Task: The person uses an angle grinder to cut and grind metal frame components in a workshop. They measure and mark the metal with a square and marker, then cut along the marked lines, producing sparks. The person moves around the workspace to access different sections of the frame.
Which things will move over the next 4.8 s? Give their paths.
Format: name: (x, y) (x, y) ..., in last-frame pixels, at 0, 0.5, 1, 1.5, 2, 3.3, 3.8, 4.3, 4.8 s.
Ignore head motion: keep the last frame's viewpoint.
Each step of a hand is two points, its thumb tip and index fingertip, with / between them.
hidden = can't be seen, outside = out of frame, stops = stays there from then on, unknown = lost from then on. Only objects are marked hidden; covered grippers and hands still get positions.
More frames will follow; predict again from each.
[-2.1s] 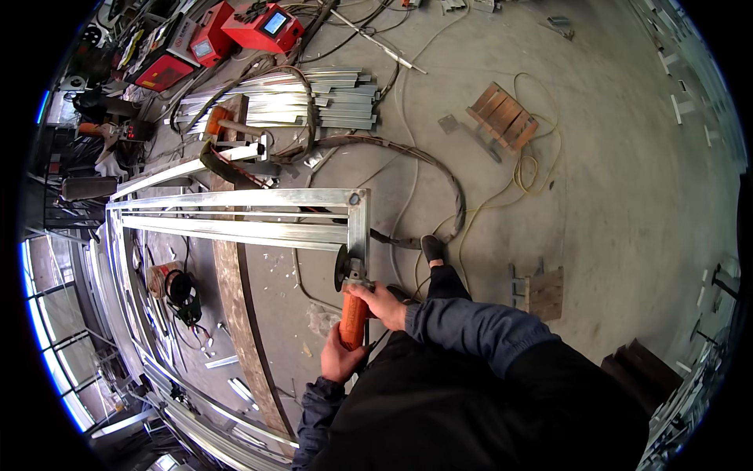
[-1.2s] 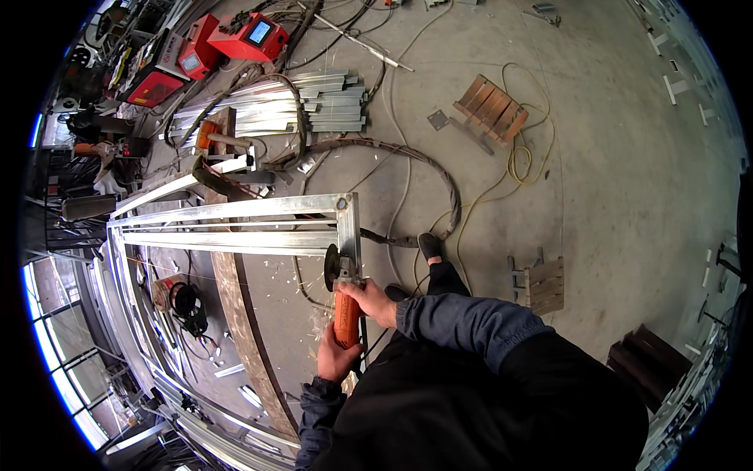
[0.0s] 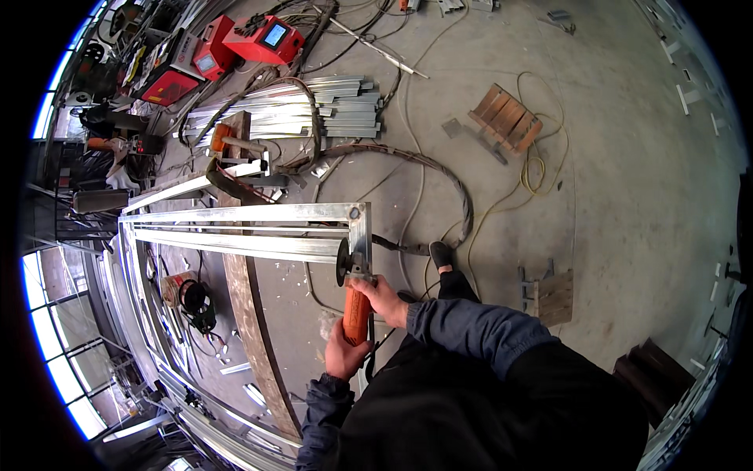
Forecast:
orange angle grinder: (356, 298) (358, 293) (355, 286) (355, 283) (360, 294) (357, 279) (355, 275) stops
left hand: (371, 342)/(350, 320) (371, 337)/(348, 314) (371, 330)/(350, 308) (372, 328)/(354, 311) (375, 339)/(348, 317) (371, 322)/(346, 299) (371, 319)/(350, 296) (368, 319)/(350, 299) (365, 319)/(346, 298)
right hand: (354, 279)/(349, 285) (355, 272)/(351, 280) (353, 265)/(351, 271) (353, 264)/(351, 270) (356, 277)/(349, 281) (355, 257)/(352, 264) (352, 255)/(349, 259) stops

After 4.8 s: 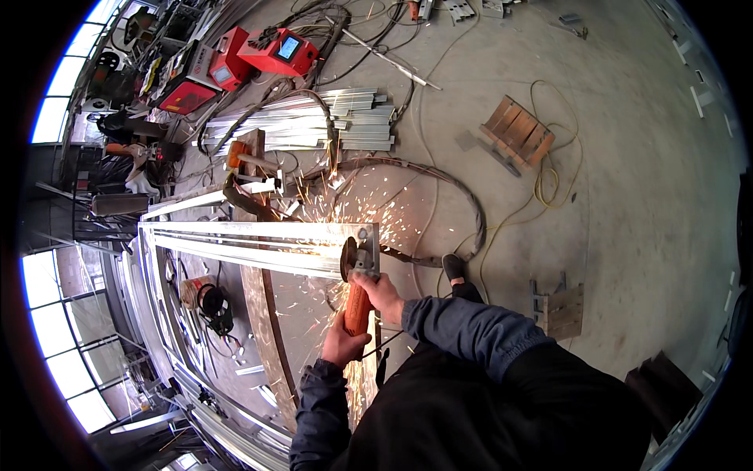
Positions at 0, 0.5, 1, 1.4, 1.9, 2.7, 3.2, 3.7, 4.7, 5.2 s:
orange angle grinder: (359, 291) (363, 311) (362, 297) (363, 296) (361, 293) (362, 286) (352, 333) (354, 386) (363, 405) (363, 414)
left hand: (368, 335)/(353, 314) (372, 353)/(352, 331) (372, 339)/(352, 317) (374, 337)/(352, 315) (374, 334)/(354, 313) (375, 331)/(358, 312) (379, 372)/(350, 351) (377, 412)/(350, 396) (379, 427)/(376, 415) (382, 434)/(378, 424)
right hand: (356, 273)/(355, 279) (360, 295)/(355, 299) (359, 278)/(355, 286) (360, 277)/(357, 282) (359, 273)/(357, 278) (357, 270)/(356, 277) (340, 344)/(338, 328) (343, 388)/(348, 384) (354, 401)/(359, 398) (355, 409)/(360, 405)

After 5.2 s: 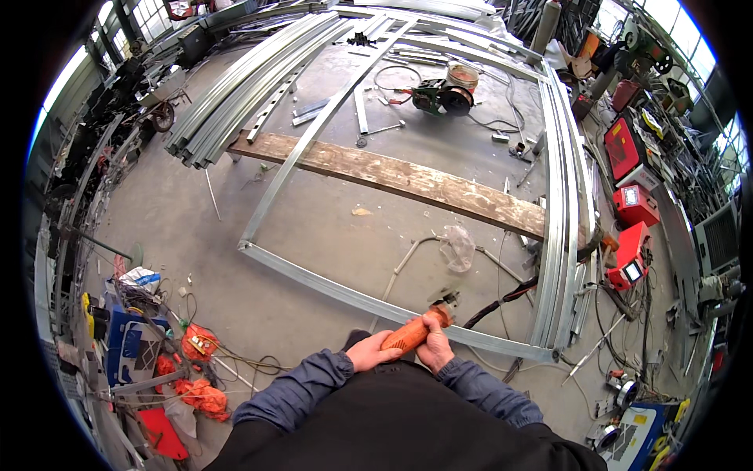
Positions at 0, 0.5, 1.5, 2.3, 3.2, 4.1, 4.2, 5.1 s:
orange angle grinder: (420, 327) (342, 289) (243, 243) (202, 270) (210, 264) stops
left hand: (401, 352)/(397, 336) (318, 311)/(322, 296) (228, 266)/(234, 250) (185, 283)/(193, 271) (195, 280)/(201, 264) stops
right hand: (425, 317)/(420, 318) (349, 279)/(347, 280) (250, 235)/(248, 240) (208, 262)/(211, 269) (212, 255)/(223, 267) stops

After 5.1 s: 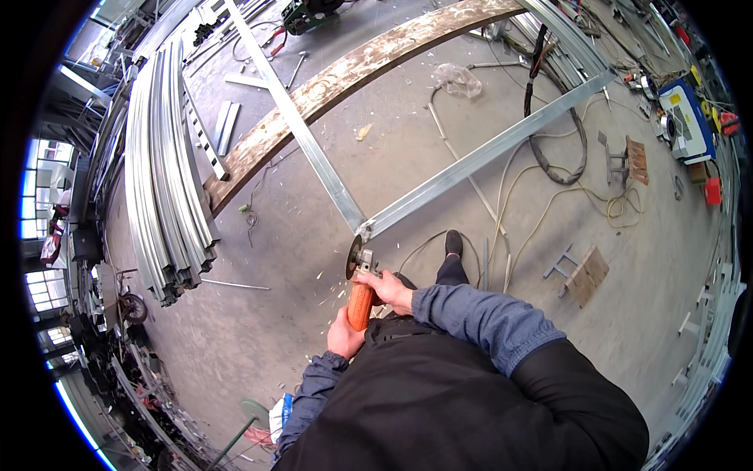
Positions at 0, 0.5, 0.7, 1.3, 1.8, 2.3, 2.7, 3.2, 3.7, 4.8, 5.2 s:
orange angle grinder: (361, 291) (348, 277) (361, 256) (435, 224) (424, 221) (305, 217) (249, 176) (253, 134) (259, 140) (220, 191) (220, 200)
left hand: (375, 323)/(352, 308) (363, 315)/(340, 298) (373, 302)/(343, 269) (409, 286)/(434, 251) (408, 285)/(394, 235) (325, 254)/(316, 243) (255, 207)/(247, 203) (256, 161)/(249, 157) (260, 167)/(249, 158) (234, 197)/(221, 206) (232, 202)/(222, 210)
right hand: (359, 273)/(372, 278) (346, 280)/(345, 271) (356, 257)/(353, 256) (440, 202)/(434, 205) (422, 196)/(414, 203) (327, 227)/(327, 224) (346, 232)/(346, 223) (337, 192)/(338, 186) (308, 156)/(309, 151) (257, 151)/(259, 147) (240, 114)/(241, 112)

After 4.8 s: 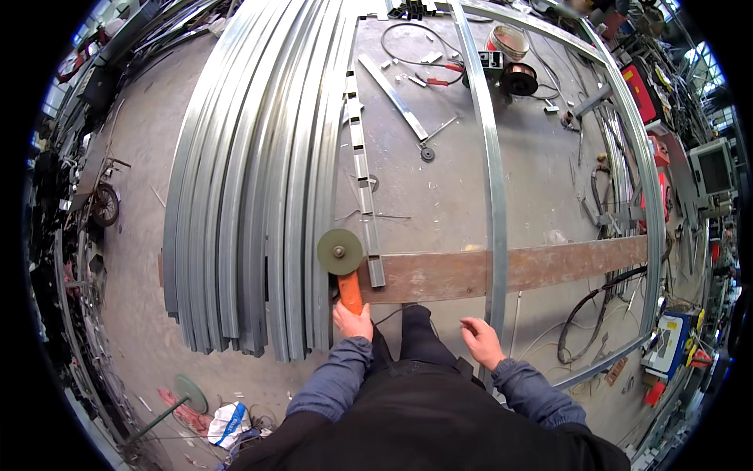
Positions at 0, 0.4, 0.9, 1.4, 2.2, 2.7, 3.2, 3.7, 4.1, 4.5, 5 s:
metal triangle square: (368, 186) (368, 186) (368, 186) (368, 186) (368, 186) (362, 181) (368, 189) (384, 226) (427, 200) (513, 348) (510, 411)
left hand: (368, 307)/(341, 300) (365, 314)/(340, 306) (361, 321)/(340, 315) (360, 304)/(337, 304) (364, 326)/(346, 318) (355, 318)/(351, 325) (347, 304)/(335, 310) (351, 301)/(332, 298) (362, 293)/(334, 286) (358, 324)/(332, 301) (420, 406)/(423, 387)
right hand: (465, 328)/(464, 320) (454, 242)/(452, 235) (425, 202)/(422, 198) (420, 208)/(418, 205) (382, 209)/(378, 206) (366, 204)/(363, 200) (371, 209)/(372, 206) (384, 239)/(383, 241) (427, 211)/(426, 210) (496, 345)/(500, 333) (475, 418)/(487, 405)

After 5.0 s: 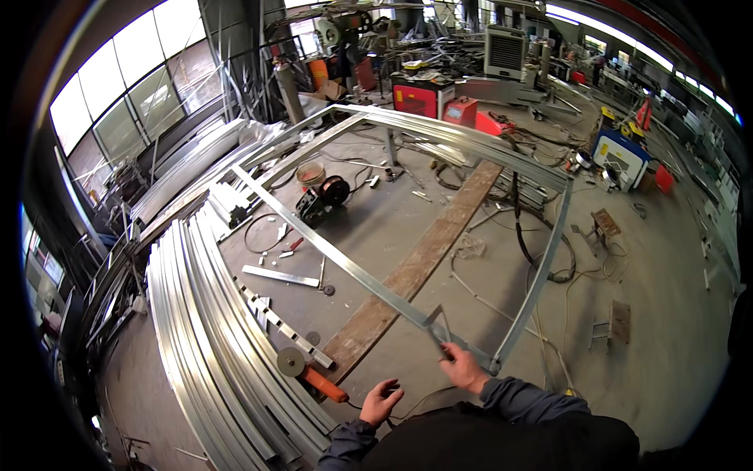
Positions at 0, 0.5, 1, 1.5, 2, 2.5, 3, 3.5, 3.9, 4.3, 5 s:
metal triangle square: (439, 330) (449, 367) (467, 378) (466, 368) (467, 353) (471, 353) (474, 349) stops
left hand: (400, 390)/(395, 381) (464, 380)/(461, 376) (473, 388)/(469, 381) (469, 364)/(464, 354) (459, 362)/(454, 352) (461, 370)/(458, 364) (460, 360)/(458, 355) (472, 366)/(469, 367) stops
right hand: (443, 362)/(442, 348) (484, 389)/(481, 383) (539, 391)/(533, 394) (553, 396)/(549, 403) (545, 406)/(542, 411) (540, 417)/(537, 421) (537, 423)/(534, 427) (531, 426)/(528, 430) (529, 427)/(527, 430) (532, 428)/(530, 431) (533, 439)/(530, 442)

